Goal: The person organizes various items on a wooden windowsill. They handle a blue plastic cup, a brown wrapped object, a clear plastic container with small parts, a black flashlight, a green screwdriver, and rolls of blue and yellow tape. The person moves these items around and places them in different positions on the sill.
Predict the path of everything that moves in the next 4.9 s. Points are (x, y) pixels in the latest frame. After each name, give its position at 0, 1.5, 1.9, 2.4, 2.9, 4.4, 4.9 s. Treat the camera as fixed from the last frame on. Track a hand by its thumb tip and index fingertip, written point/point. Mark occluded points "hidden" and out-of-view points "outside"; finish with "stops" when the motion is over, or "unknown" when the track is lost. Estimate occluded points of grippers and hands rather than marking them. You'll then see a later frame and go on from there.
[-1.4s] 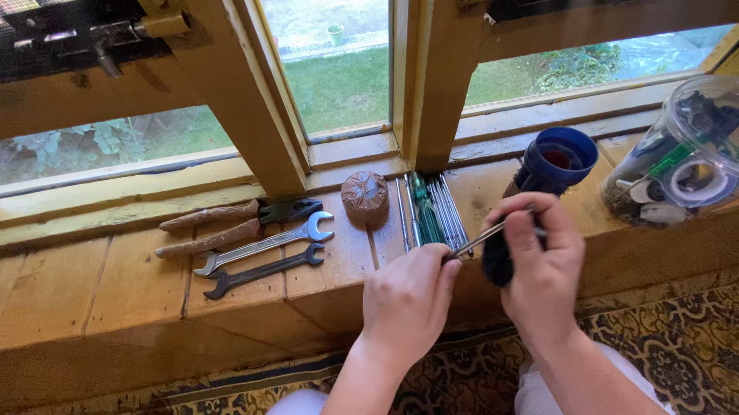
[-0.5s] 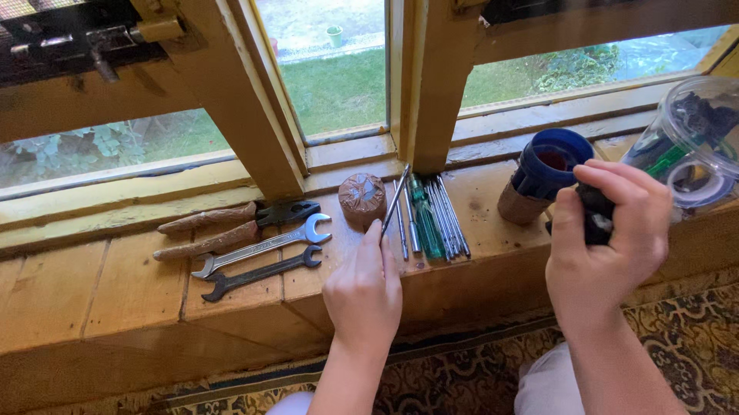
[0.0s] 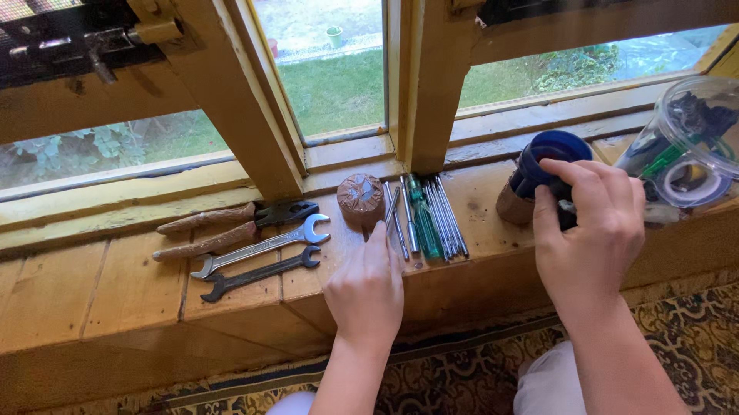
black and white cloth: (565, 207) (568, 230) (498, 246) (463, 274) (458, 292) (477, 262) (458, 286)
blue plastic cup with brown taped base: (539, 178) (495, 209) (457, 291) (429, 291) (430, 285) (445, 295) (437, 281)
left hand: (388, 247)/(380, 223) (430, 245)/(418, 219) (484, 274)/(447, 271) (396, 248)/(398, 275) (408, 242)/(412, 263) (402, 258)/(411, 280) (428, 248)/(423, 267)
right hand: (542, 188)/(547, 171) (549, 200)/(552, 196) (485, 247)/(494, 211) (454, 274)/(443, 225) (441, 289)/(440, 239) (466, 264)/(439, 225) (442, 285)/(452, 238)

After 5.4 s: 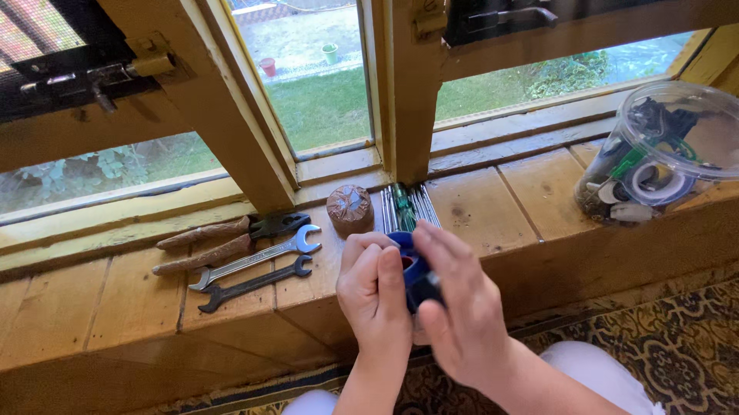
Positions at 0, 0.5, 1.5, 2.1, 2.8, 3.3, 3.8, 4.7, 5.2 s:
black and white cloth: (426, 292) (445, 272) (421, 291) (446, 275) (421, 296) (448, 278) (456, 287) (436, 284) (450, 276)
blue plastic cup with brown taped base: (413, 282) (422, 296) (411, 287) (421, 283) (411, 286) (423, 298) (428, 289) (413, 297) (425, 290)
left hand: (394, 249)/(401, 268) (380, 259)/(398, 274) (393, 253)/(403, 271) (416, 255)/(407, 272) (392, 255)/(408, 272) (370, 264)/(390, 279) (410, 268)/(406, 285) (367, 257)/(382, 288) (412, 254)/(409, 275)
right hand: (426, 297)/(426, 234) (451, 256)/(417, 231) (422, 293)/(419, 246) (440, 267)/(441, 231) (422, 298)/(421, 253) (447, 260)/(412, 237) (450, 278)/(438, 247) (432, 268)/(404, 241) (443, 264)/(423, 230)

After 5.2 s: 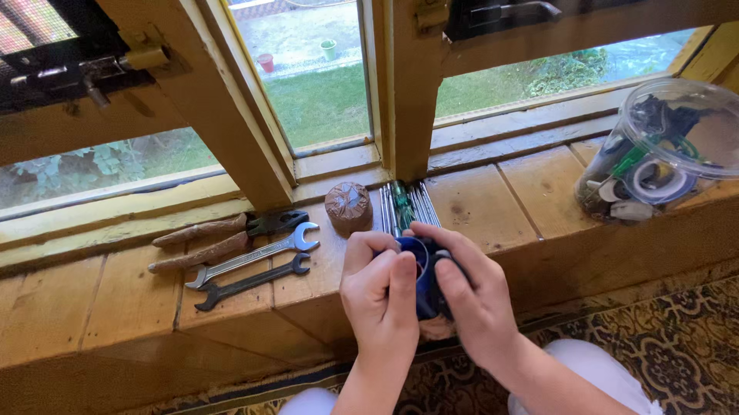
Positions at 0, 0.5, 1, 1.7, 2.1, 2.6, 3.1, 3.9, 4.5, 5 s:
black and white cloth: (448, 274) (476, 276) (502, 233) (455, 283) (488, 256) (485, 257) (474, 256) (475, 259) (473, 257) (469, 263)
blue plastic cup with brown taped base: (423, 288) (425, 274) (464, 270) (412, 236) (421, 229) (422, 225) (410, 229) (415, 234) (418, 229) (410, 225)
left hand: (410, 252)/(407, 273) (351, 247)/(392, 210) (495, 322)/(438, 215) (401, 259)/(414, 209) (423, 260)/(371, 208) (403, 249)/(364, 199) (376, 243)/(358, 210) (390, 235)/(364, 206) (383, 243)/(366, 203) (393, 246)/(361, 207)
right hand: (441, 261)/(421, 228) (472, 278)/(457, 232) (531, 255)/(518, 220) (417, 280)/(449, 247) (484, 238)/(469, 220) (491, 220)/(469, 213) (467, 235)/(453, 221) (477, 221)/(457, 220) stops

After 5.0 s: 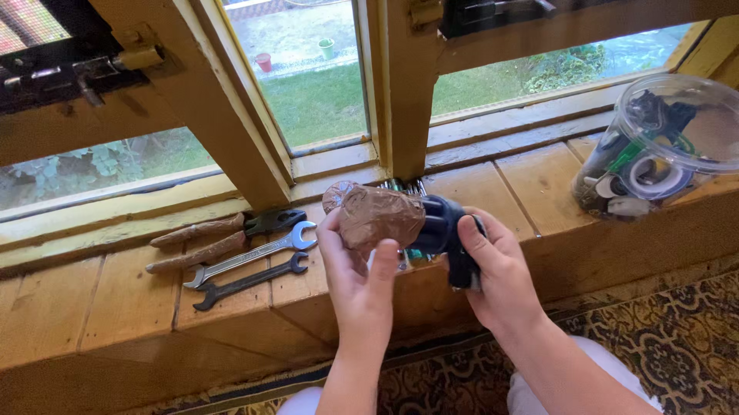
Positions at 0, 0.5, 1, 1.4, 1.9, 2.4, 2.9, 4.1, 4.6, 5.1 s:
black and white cloth: (463, 259) (461, 239) (482, 264) (485, 265) (486, 265) (492, 240) (433, 278) (429, 268) (421, 285) (441, 260)
blue plastic cup with brown taped base: (404, 222) (386, 235) (391, 235) (398, 235) (398, 235) (410, 242) (381, 267) (372, 273) (370, 241) (365, 245)
left hand: (386, 243)/(354, 205) (429, 254)/(356, 220) (417, 255)/(420, 227) (426, 253)/(437, 227) (424, 250)/(428, 224) (426, 253)/(417, 218) (421, 288)/(374, 231) (305, 273)/(326, 227) (360, 234)/(360, 216) (336, 251)/(350, 217)
right hand: (471, 221)/(446, 217) (449, 225)/(449, 209) (450, 251)/(466, 237) (460, 246)/(477, 238) (461, 252)/(478, 238) (480, 221)/(489, 211) (424, 277)/(417, 245) (420, 252)/(400, 251) (406, 284)/(415, 259) (430, 246)/(418, 238)

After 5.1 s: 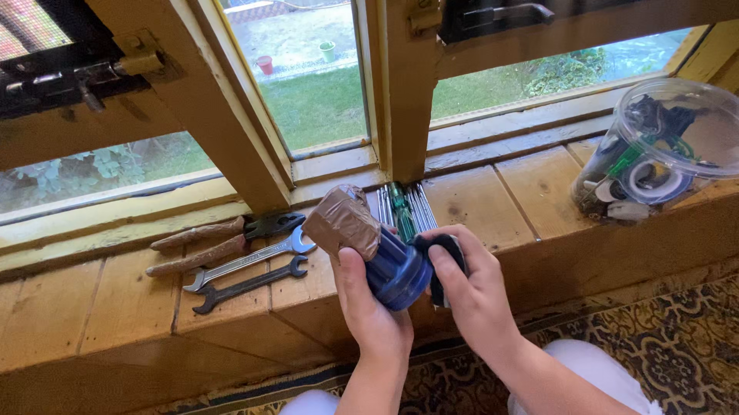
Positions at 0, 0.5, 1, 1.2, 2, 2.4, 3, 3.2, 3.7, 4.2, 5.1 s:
black and white cloth: (445, 263) (445, 274) (451, 275) (457, 269) (442, 271) (454, 266) (469, 243) (444, 264) (517, 208) (511, 204) (719, 190)
blue plastic cup with brown taped base: (368, 248) (375, 239) (385, 228) (386, 233) (378, 232) (385, 223) (378, 222) (413, 225) (507, 179) (498, 173) (486, 173)
clear plastic container of small parts: (652, 151) (652, 151) (652, 151) (652, 151) (652, 151) (652, 151) (652, 151) (652, 151) (652, 151) (652, 151) (695, 144)
left hand: (340, 254)/(354, 220) (383, 250)/(337, 214) (393, 239)/(370, 215) (403, 249)/(367, 207) (381, 237)/(363, 207) (384, 241)/(350, 200) (348, 236)/(331, 208) (382, 243)/(369, 215) (407, 241)/(393, 226) (407, 240)/(398, 229) (662, 223)/(585, 141)
right hand: (433, 249)/(421, 241) (431, 258)/(423, 248) (421, 268)/(438, 252) (435, 251)/(429, 241) (411, 273)/(421, 251) (426, 260)/(425, 242) (476, 214)/(459, 208) (426, 269)/(425, 219) (485, 206)/(520, 184) (478, 205)/(515, 189) (686, 179)/(698, 159)

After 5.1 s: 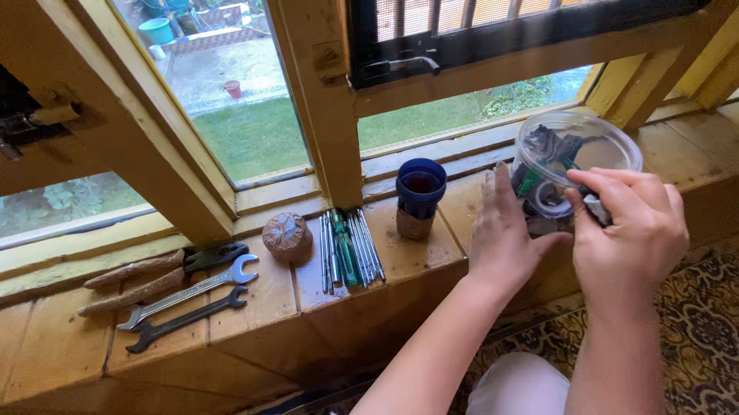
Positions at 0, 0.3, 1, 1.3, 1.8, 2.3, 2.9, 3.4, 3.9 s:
black and white cloth: (596, 207) (601, 204) (588, 207) (585, 205) (565, 190) (559, 177) (569, 177) (575, 154) (567, 151)
clear plastic container of small parts: (569, 169) (573, 169) (570, 168) (569, 168) (560, 168) (552, 162) (551, 164) (563, 170) (570, 172)
left hand: (566, 236)/(497, 165) (561, 224)/(512, 181) (545, 228)/(508, 195) (525, 229)/(510, 194) (547, 230)/(509, 183) (542, 230)/(508, 185) (535, 230)/(509, 184) (535, 236)/(507, 191) (537, 233)/(509, 186)
right hand: (573, 198)/(576, 181) (583, 197)/(584, 180) (552, 192)/(569, 170) (558, 187)/(565, 171) (545, 195)/(563, 141) (560, 200)/(593, 161) (562, 198)/(585, 156) (558, 186)/(563, 145) (572, 172)/(559, 143)

